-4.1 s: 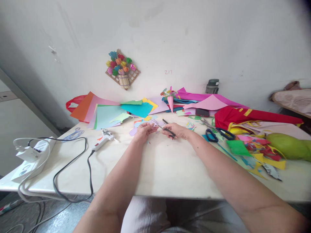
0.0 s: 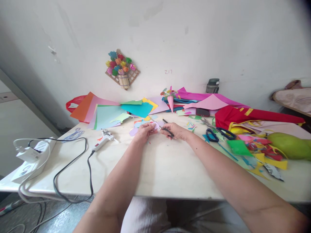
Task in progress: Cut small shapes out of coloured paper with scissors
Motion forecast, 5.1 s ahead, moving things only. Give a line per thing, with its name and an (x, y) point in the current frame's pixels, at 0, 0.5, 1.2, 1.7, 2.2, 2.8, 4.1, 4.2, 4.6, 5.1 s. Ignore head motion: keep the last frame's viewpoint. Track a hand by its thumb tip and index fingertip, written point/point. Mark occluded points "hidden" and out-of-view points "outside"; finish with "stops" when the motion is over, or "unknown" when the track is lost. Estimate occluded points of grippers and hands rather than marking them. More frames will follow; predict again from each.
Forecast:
black-handled scissors: (164, 128) (168, 119) (167, 122) (166, 122) (167, 124) (165, 128) stops
right hand: (159, 133)/(161, 133) (164, 126)/(165, 121) (164, 126)/(164, 120) (163, 128)/(163, 122) (160, 128)/(165, 128) (162, 132)/(166, 133) stops

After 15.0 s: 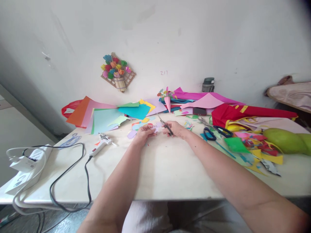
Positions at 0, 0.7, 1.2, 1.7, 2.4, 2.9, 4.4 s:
left hand: (156, 129)/(153, 128) (150, 121)/(154, 125) (155, 127)/(153, 128) (153, 126)/(152, 126) (158, 129)/(157, 131) stops
right hand: (161, 132)/(163, 128) (160, 128)/(162, 122) (159, 125)/(163, 121) (171, 130)/(174, 127) (160, 126)/(163, 129) (161, 127)/(162, 129) (159, 128)/(162, 130)

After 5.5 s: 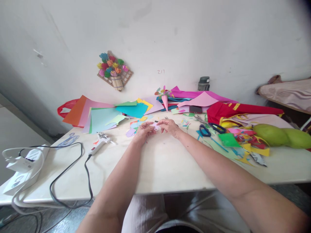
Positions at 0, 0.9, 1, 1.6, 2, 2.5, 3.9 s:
right hand: (160, 126)/(157, 126) (158, 125)/(160, 126) (158, 125)/(160, 126) (168, 123)/(167, 122) (170, 125)/(172, 122) (170, 124)/(170, 120) (157, 123)/(159, 122)

